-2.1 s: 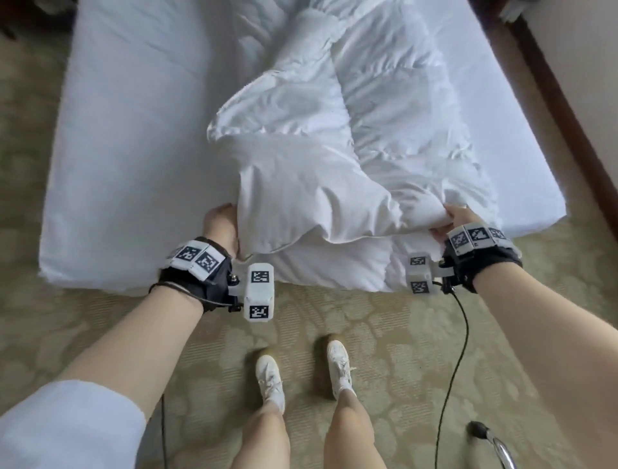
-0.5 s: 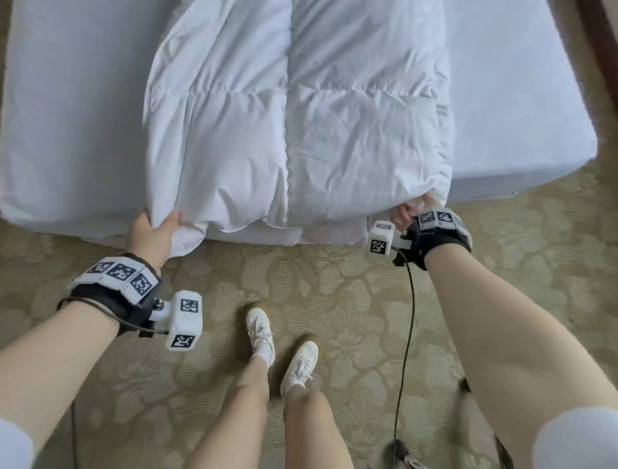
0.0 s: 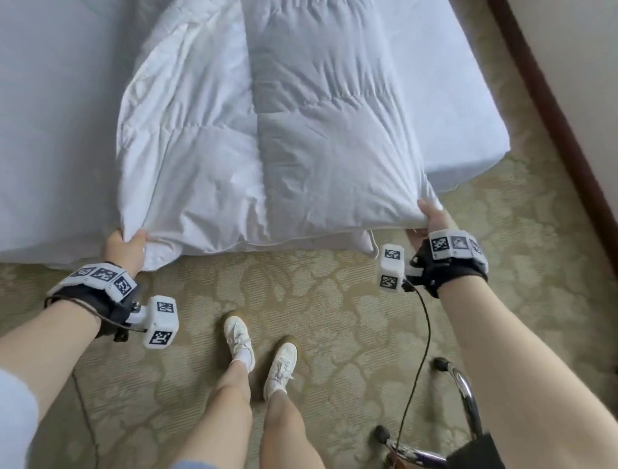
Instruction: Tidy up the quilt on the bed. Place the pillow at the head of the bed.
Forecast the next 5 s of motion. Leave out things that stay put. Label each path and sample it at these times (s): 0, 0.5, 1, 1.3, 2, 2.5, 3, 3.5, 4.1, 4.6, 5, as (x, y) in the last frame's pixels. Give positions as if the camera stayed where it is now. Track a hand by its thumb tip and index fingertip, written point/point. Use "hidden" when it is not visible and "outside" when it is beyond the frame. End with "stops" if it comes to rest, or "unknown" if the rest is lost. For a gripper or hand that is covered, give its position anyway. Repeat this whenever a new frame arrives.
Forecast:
white quilt: (266, 106) (256, 120) (252, 15) (252, 15) (252, 15) (252, 15) (252, 15) (252, 15) outside (281, 4) outside
left hand: (143, 231)/(136, 235) (116, 256)/(96, 252) outside outside outside outside outside outside outside outside outside
right hand: (410, 203)/(413, 207) (356, 269)/(367, 263) (208, 109)/(197, 112) outside outside outside outside outside outside outside outside

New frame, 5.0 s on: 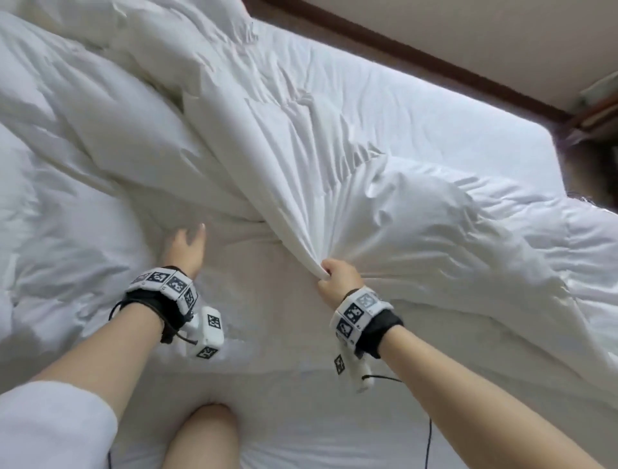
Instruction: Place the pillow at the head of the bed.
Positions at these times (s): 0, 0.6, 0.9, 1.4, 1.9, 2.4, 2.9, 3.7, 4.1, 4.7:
white quilt: (299, 203) (287, 208) (285, 207) (316, 200) (305, 200) (305, 200) (305, 200) (305, 200) (261, 227) (247, 214)
left hand: (202, 226)/(189, 233) (202, 257)/(186, 248) (187, 260)/(174, 256) (199, 252)/(189, 247) (133, 359)/(129, 344) outside outside outside outside outside
right hand: (323, 282)/(323, 283) (384, 190)/(424, 174) (361, 207)/(371, 207) (295, 279)/(282, 248) (462, 331)/(435, 310) outside outside/(204, 467) (159, 77)/(213, 66) (166, 82)/(200, 84) outside

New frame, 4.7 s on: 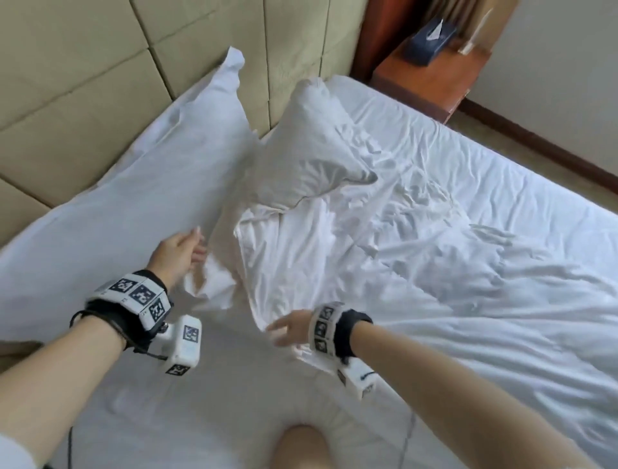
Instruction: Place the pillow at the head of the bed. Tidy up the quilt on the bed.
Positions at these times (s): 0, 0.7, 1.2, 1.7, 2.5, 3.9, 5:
white quilt: (425, 300) (408, 296) (407, 267) (380, 275) (330, 260) outside outside
left hand: (199, 226)/(207, 241) (188, 262)/(186, 272) (113, 231)/(133, 242) (168, 295)/(161, 250) outside/(1, 189) outside unknown
right hand: (274, 340)/(273, 328) (309, 150)/(309, 151) (191, 333)/(188, 326) (210, 179)/(257, 157) (168, 83)/(183, 82) outside unknown

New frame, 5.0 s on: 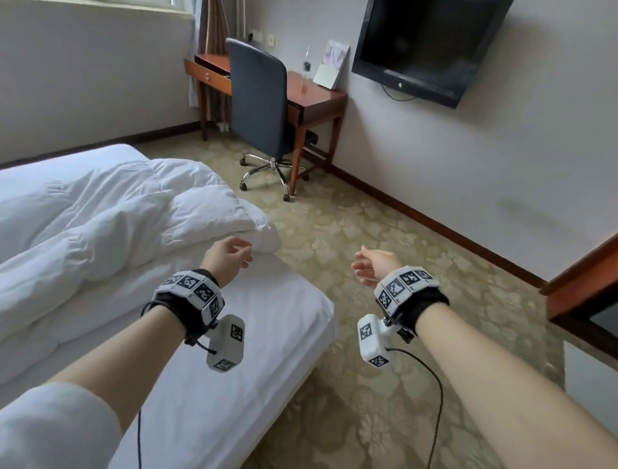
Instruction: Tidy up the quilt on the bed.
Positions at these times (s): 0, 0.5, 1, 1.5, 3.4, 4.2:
left hand: (247, 246)/(250, 247) (278, 202)/(274, 207) (253, 204)/(249, 214) (235, 206)/(231, 224) (302, 193)/(300, 198) (511, 382)/(504, 384)
right hand: (362, 248)/(357, 257) (355, 167)/(354, 174) (300, 137)/(303, 141) (232, 142)/(234, 148) (218, 132)/(219, 140) (328, 301)/(341, 295)

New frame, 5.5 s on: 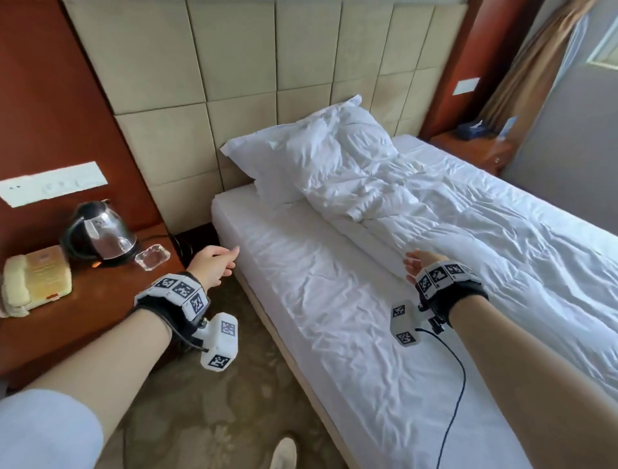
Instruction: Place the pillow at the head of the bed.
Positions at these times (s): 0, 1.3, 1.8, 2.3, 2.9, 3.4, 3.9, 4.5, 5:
white quilt: (473, 232) (395, 212) (395, 203) (395, 192) (468, 219) (547, 263) (517, 246) (478, 216) (548, 273)
left hand: (238, 245)/(234, 251) (296, 136)/(284, 152) unknown
right hand: (415, 252)/(409, 254) (389, 219)/(380, 223) unknown

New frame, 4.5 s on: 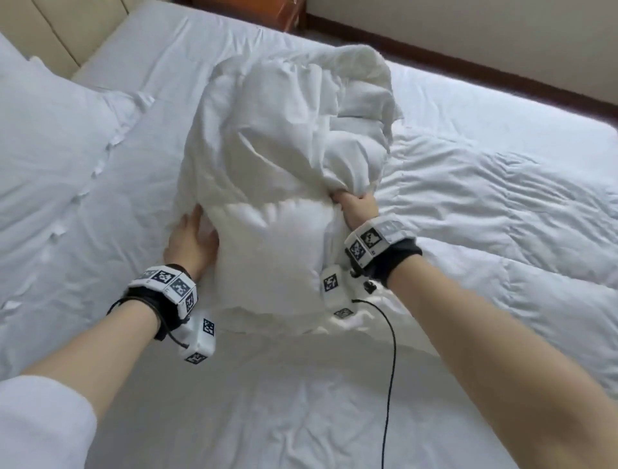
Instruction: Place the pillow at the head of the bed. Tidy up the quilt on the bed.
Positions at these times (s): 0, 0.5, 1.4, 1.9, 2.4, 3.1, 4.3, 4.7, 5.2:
white quilt: (323, 203) (430, 244) (392, 234) (372, 255) (396, 230) (402, 273) outside stops
left hand: (216, 224)/(199, 208) (350, 246)/(338, 213) (258, 270)/(233, 251) (241, 282)/(211, 296) (222, 264)/(199, 275) (189, 325)/(175, 327) outside outside outside
right hand: (329, 194)/(341, 192) (532, 277)/(569, 274) (448, 316)/(473, 322) (396, 337)/(415, 341) (452, 338)/(442, 336) (473, 439)/(458, 434) outside outside outside

